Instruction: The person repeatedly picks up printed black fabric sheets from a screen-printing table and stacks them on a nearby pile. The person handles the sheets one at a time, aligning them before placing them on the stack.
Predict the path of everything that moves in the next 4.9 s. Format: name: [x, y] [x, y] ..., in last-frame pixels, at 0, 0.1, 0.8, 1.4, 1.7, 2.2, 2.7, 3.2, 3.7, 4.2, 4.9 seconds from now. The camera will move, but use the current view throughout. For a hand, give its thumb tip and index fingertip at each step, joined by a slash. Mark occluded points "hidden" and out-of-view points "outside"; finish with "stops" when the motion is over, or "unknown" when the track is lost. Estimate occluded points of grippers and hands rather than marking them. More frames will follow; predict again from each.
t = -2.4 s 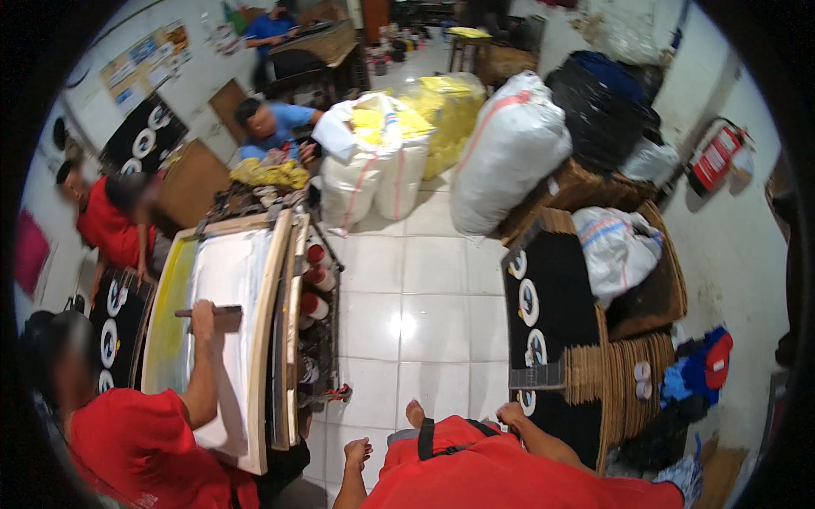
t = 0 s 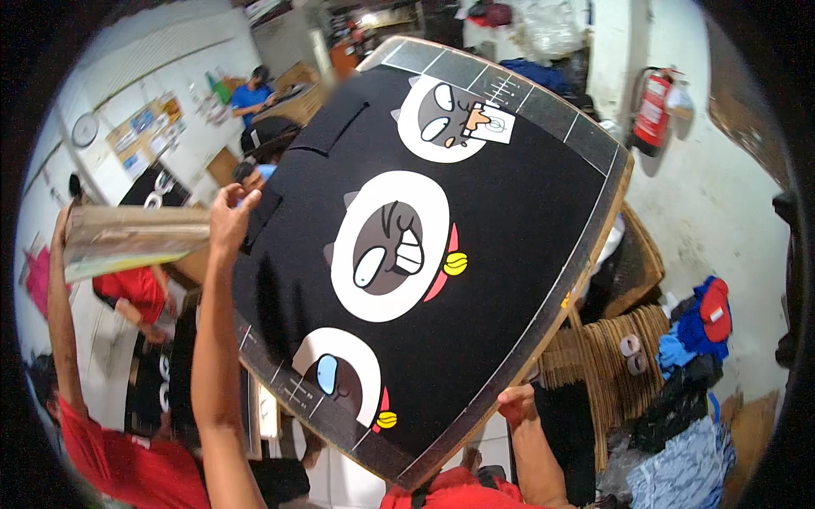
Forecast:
board with black cat-print fabric: [401, 248] [411, 243] [493, 234] [418, 328] [452, 362] [506, 401] [517, 396] [519, 392] [518, 406] [518, 409] [519, 415]
left hand: [255, 191]/[239, 187] [252, 163]/[231, 163] [407, 20]/[375, 28] [468, 388]/[467, 357] [447, 393]/[452, 362] [343, 476]/[333, 464] [354, 457]/[343, 449] [352, 463]/[341, 456] [362, 455]/[351, 449] [346, 461]/[335, 455] [334, 461]/[325, 454]
right hand: [501, 395]/[503, 381] [499, 413]/[502, 400] [417, 455]/[419, 453] [481, 410]/[482, 401] [485, 417]/[486, 411] [512, 435]/[518, 430] [535, 434]/[539, 428] [538, 432]/[542, 427] [541, 430]/[545, 425] [543, 430]/[547, 423] [546, 427]/[551, 420]

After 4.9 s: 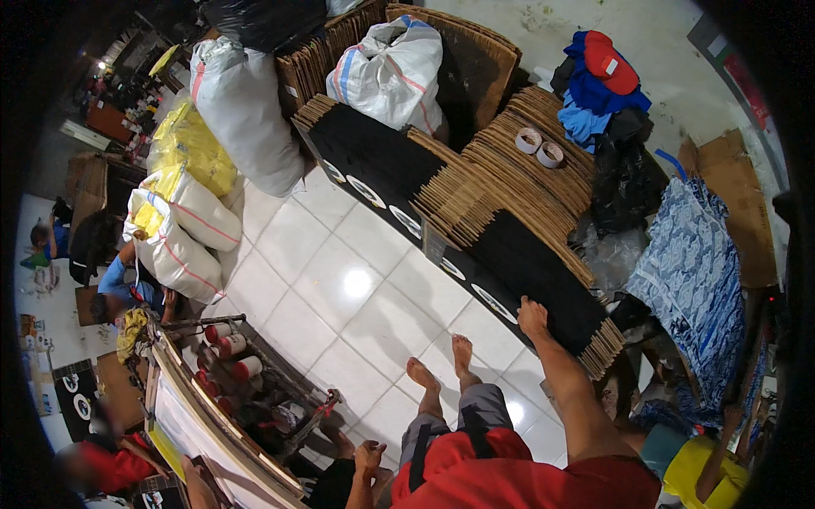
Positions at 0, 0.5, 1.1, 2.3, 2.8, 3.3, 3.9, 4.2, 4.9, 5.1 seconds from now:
left hand: [384, 446]/[374, 444] [375, 416]/[371, 416] [344, 408]/[344, 409] [407, 410]/[412, 416] [397, 392]/[403, 397] [409, 395]/[412, 400] [406, 393]/[410, 399] [404, 396]/[412, 402] [369, 414]/[378, 417] [339, 445]/[343, 445]
right hand: [524, 310]/[525, 301] [513, 375]/[516, 365] [488, 400]/[493, 394] [461, 286]/[461, 282] [457, 281]/[459, 279] [449, 288]/[451, 287] [451, 283]/[453, 283] [450, 285]/[451, 284] [421, 296]/[425, 291] [389, 302]/[392, 307]

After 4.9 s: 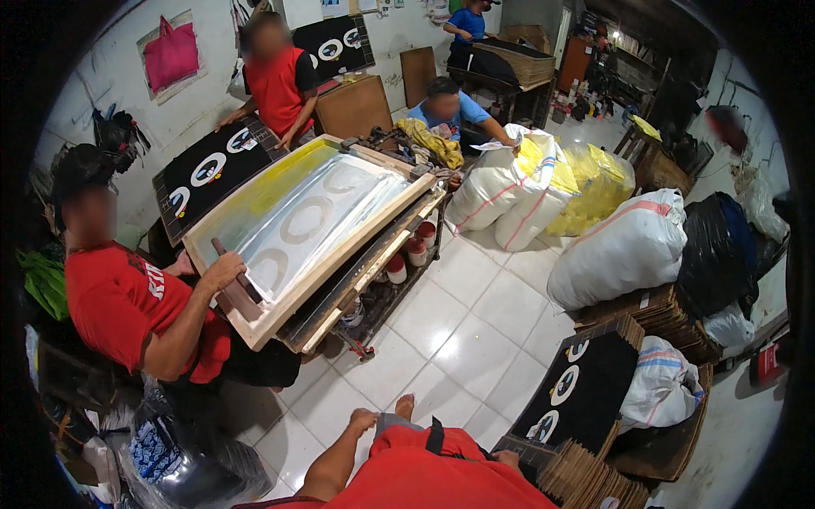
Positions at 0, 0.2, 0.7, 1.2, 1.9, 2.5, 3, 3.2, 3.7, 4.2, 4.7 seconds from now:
board with black cat-print fabric: [350, 280] [350, 280] [350, 280] [350, 280] [348, 283] [321, 231] [359, 236] [373, 231] [403, 217] [405, 227] [343, 254]
left hand: [377, 414]/[373, 422] [344, 385]/[343, 389] [329, 374]/[331, 379] [341, 389]/[341, 393] [303, 354]/[301, 356] [292, 344]/[291, 350] [249, 243]/[247, 242] [272, 196]/[271, 193] [310, 126]/[311, 135] [309, 120]/[308, 127] [325, 237]/[331, 220]
right hand: [494, 456]/[496, 458] [493, 436]/[489, 438] [464, 400]/[465, 402] [473, 437]/[473, 442] [425, 374]/[427, 376] [355, 269]/[354, 263] [363, 300]/[373, 290] [351, 322]/[362, 312] [342, 337]/[361, 313] [323, 342]/[343, 342] [324, 277]/[336, 272]

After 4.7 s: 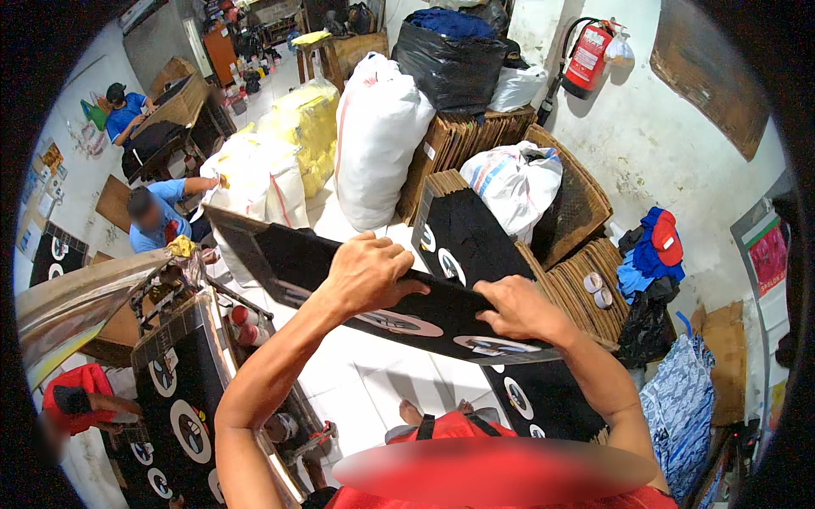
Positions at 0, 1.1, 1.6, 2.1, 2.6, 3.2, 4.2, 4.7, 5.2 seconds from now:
board with black cat-print fabric: [395, 305] [453, 289] [446, 266] stops
left hand: [425, 291]/[396, 270] [410, 458]/[404, 463] [421, 457]/[418, 462] [412, 460]/[410, 464] [412, 458]/[415, 460] [406, 443]/[404, 446] [356, 424]/[354, 424] [363, 458]/[362, 460] [415, 347]/[410, 346]
right hand: [482, 314]/[485, 294] [482, 291]/[486, 283] [473, 269]/[477, 264] [473, 273]/[477, 268] [473, 272]/[477, 269] [509, 281]/[515, 277] [520, 345]/[520, 337] [518, 344]/[520, 335] [513, 390]/[516, 385]

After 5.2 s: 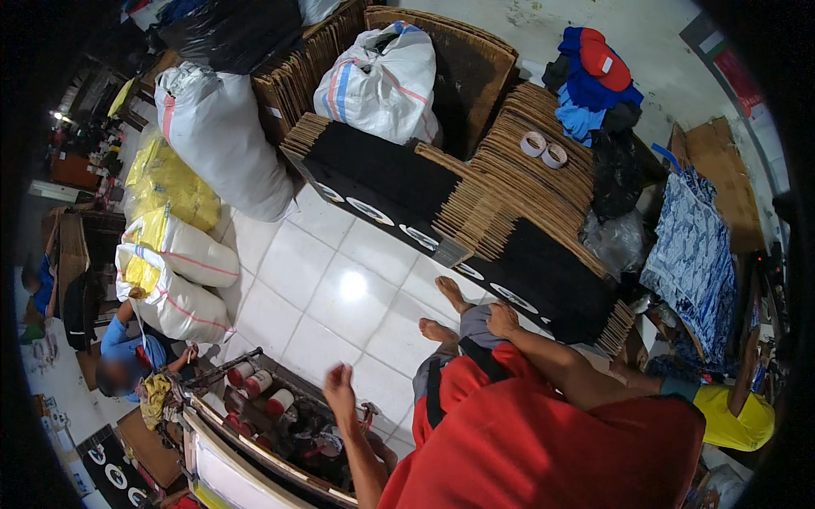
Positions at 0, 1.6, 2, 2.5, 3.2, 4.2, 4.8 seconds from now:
right hand: [490, 317]/[492, 307] [490, 290]/[486, 286] [484, 289]/[479, 283] [485, 289]/[479, 279] [481, 284]/[477, 276] [474, 290]/[472, 283] [477, 292]/[476, 287]

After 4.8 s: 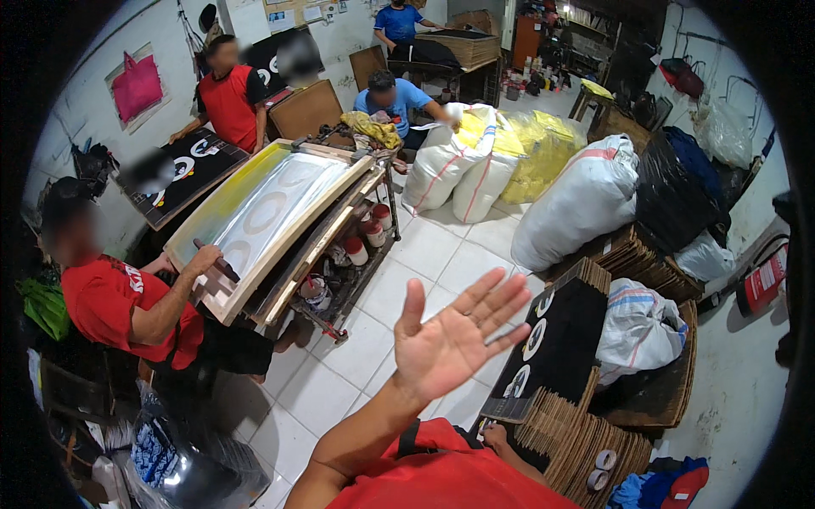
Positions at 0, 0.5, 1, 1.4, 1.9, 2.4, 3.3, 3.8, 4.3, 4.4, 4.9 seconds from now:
board with black cat-print fabric: hidden hidden hidden hidden hidden [303, 250] [270, 215] [267, 204] [356, 248] [384, 248] [425, 286]
left hand: [412, 276]/[509, 270] [401, 321]/[399, 315] [315, 396]/[314, 397] [332, 342]/[332, 344] [342, 397]/[339, 401] [319, 378]/[319, 381] [252, 325]/[253, 330] [237, 315]/[237, 322] [222, 252]/[218, 248] [237, 216]/[234, 209] [283, 48]/[273, 71]
right hand: [481, 432]/[484, 432] [475, 428]/[481, 429] [435, 387]/[442, 387] [438, 409]/[444, 413] [464, 418]/[467, 419] [464, 405]/[467, 404] [335, 306]/[341, 305] [301, 235]/[301, 230] [409, 364]/[416, 343] [436, 397]/[445, 371] [398, 508]/[421, 475]

